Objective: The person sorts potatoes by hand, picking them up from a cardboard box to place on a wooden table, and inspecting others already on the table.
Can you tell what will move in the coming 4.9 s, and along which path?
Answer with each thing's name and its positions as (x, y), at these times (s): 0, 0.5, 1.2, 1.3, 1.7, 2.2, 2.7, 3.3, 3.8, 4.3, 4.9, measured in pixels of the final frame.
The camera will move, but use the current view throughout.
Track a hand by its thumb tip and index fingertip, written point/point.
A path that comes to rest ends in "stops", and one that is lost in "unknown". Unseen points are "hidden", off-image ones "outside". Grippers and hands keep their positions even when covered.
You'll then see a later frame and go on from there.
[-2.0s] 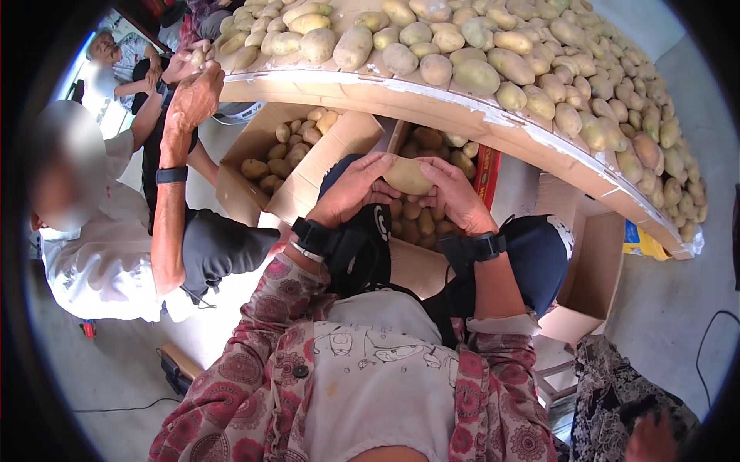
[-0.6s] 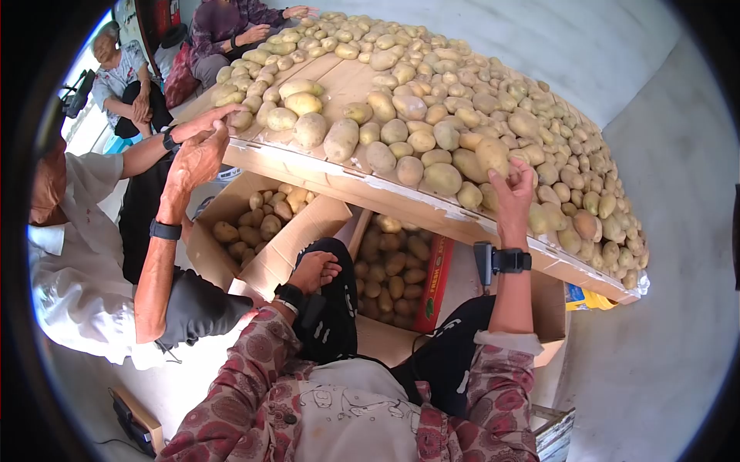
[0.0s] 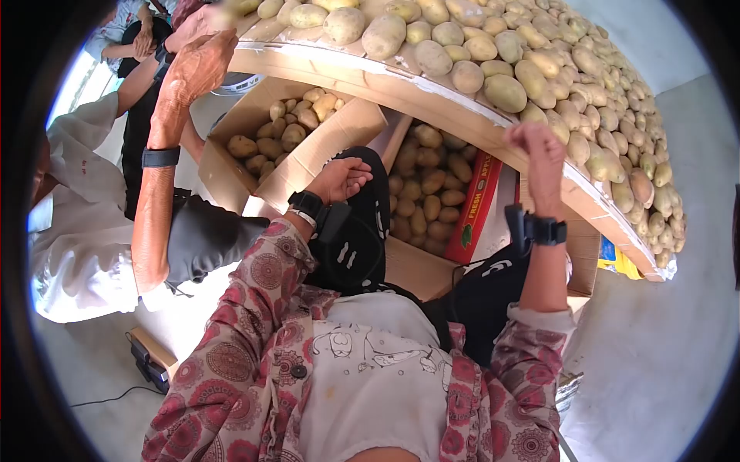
roundish yellow potato: hidden hidden hidden hidden hidden (466, 193) (456, 224) (480, 236) (539, 365) (505, 250) (438, 194)
left hand: (358, 159)/(365, 169) (360, 158)/(367, 168) (368, 165)/(374, 172) (366, 164)/(373, 170) (367, 165)/(375, 171) (374, 189)/(372, 182) (377, 178)/(373, 175) (368, 173)/(374, 177) (358, 167)/(362, 170) (365, 168)/(368, 170) (444, 192)/(453, 175)
right hand: (528, 122)/(516, 134) (426, 210)/(425, 201) (392, 198)/(393, 194) (392, 198)/(392, 192) (421, 210)/(419, 201) (479, 180)/(468, 172) (476, 226)/(468, 203) (503, 246)/(485, 214) (556, 368)/(543, 336) (533, 269)/(518, 224) (495, 277)/(500, 261)

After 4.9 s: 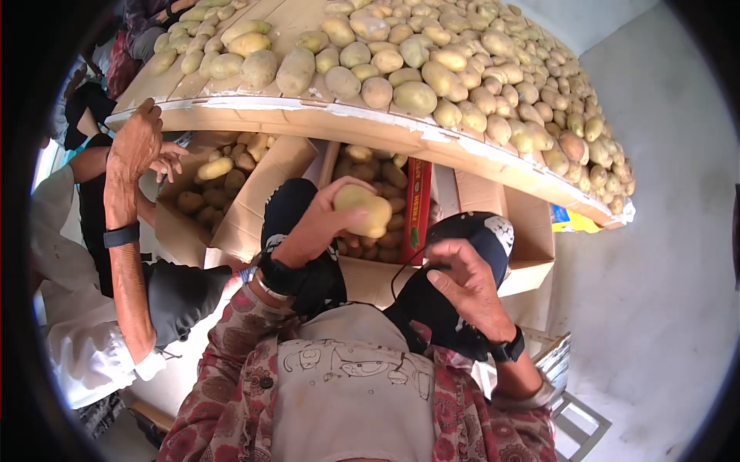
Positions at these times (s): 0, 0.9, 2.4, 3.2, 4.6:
roundish yellow potato: (362, 211) (303, 198) (312, 201) (307, 200) (341, 200)
left hand: (366, 209)/(373, 191) (299, 185)/(305, 187) (311, 186)/(316, 190) (302, 183)/(311, 189) (328, 179)/(340, 187)
right hand: (431, 270)/(434, 255) (397, 327)/(405, 341) (409, 341)/(410, 348) (421, 384)/(422, 387) (389, 203)/(378, 199)

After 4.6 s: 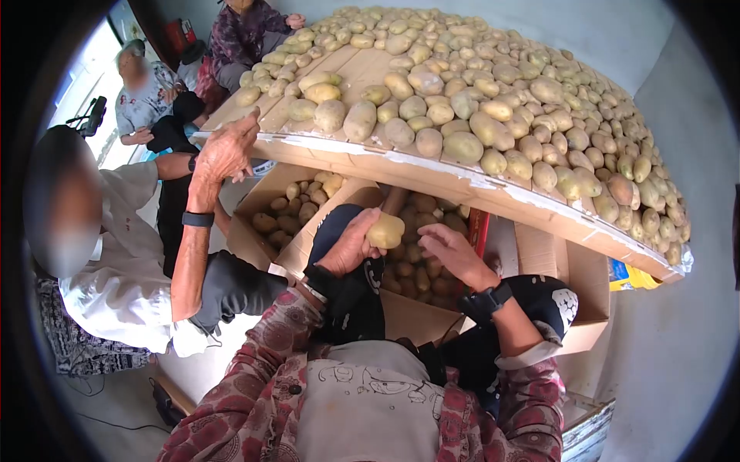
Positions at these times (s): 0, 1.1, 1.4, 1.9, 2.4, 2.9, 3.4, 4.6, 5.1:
roundish yellow potato: (385, 231) (412, 228) (423, 236) (428, 241) (425, 239) (446, 220) (546, 125) (526, 142) (526, 142)
left hand: (375, 211)/(387, 220) (398, 210)/(414, 212) (404, 246)/(424, 224) (417, 220)/(433, 229) (418, 221)/(430, 219) (398, 206)/(411, 201) (404, 215)/(417, 212) (349, 188)/(357, 181) (341, 190)/(334, 194)
right hand: (426, 237)/(420, 235) (440, 204)/(427, 204) (444, 233)/(424, 235) (446, 233)/(439, 228) (437, 227)/(425, 220) (446, 227)/(454, 208) (539, 123)/(551, 112) (442, 234)/(442, 232) (413, 230)/(419, 220)

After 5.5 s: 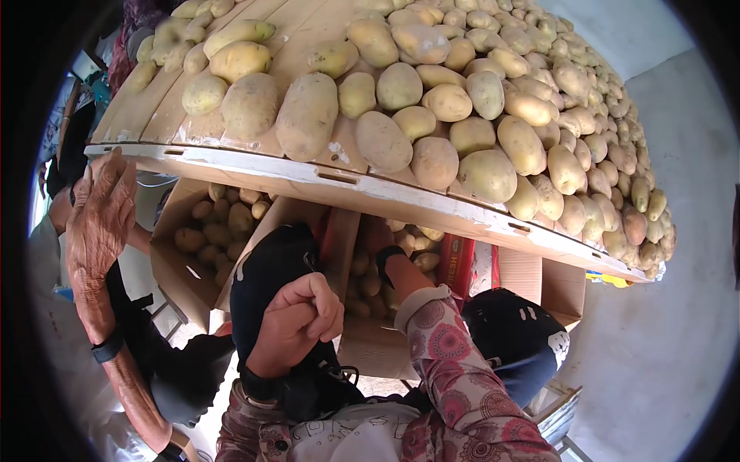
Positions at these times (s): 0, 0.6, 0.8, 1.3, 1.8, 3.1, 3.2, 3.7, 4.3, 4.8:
large oblong pale potato: hidden (404, 329) (436, 352) (433, 328) (440, 326) (456, 325) (459, 331) (449, 320) (444, 326) (439, 336)
left hand: (321, 321)/(316, 313) (352, 302)/(363, 285) (417, 361)/(425, 326) (410, 318)/(427, 306) (437, 332)/(447, 329) (439, 316)/(437, 334) (440, 316)/(442, 345) (459, 345)/(444, 293) (439, 328)/(440, 298) (429, 319)/(443, 318)
right hand: (359, 225)/(364, 205) (396, 330)/(399, 306) (458, 312)/(434, 324) (475, 299)/(432, 309) (479, 280)/(438, 298) (513, 276)/(468, 283) (517, 280)/(472, 292) (496, 273)/(457, 281) (480, 285)/(443, 292) (478, 297)/(433, 310)

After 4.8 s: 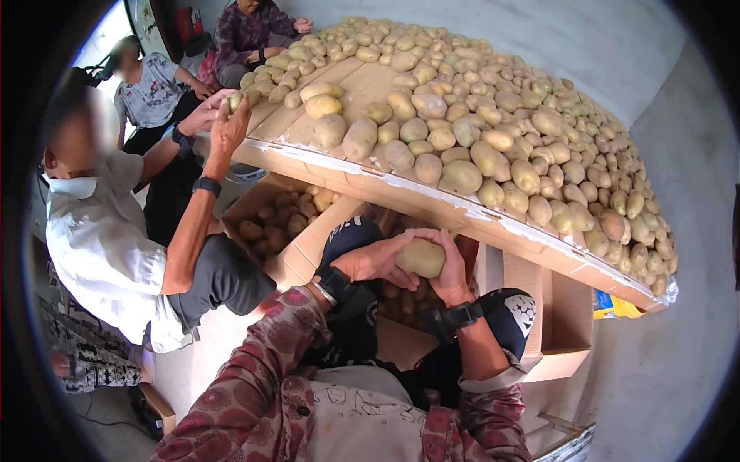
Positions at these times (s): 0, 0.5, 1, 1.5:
large oblong pale potato: (420, 258) (413, 258) (408, 228) (440, 126)
left hand: (410, 231)/(426, 253) (405, 225)/(421, 246) (371, 206)/(400, 222) (351, 210)/(378, 213)
right hand: (444, 228)/(415, 233) (432, 233)/(412, 232) (407, 243)/(420, 219) (403, 129)/(423, 115)

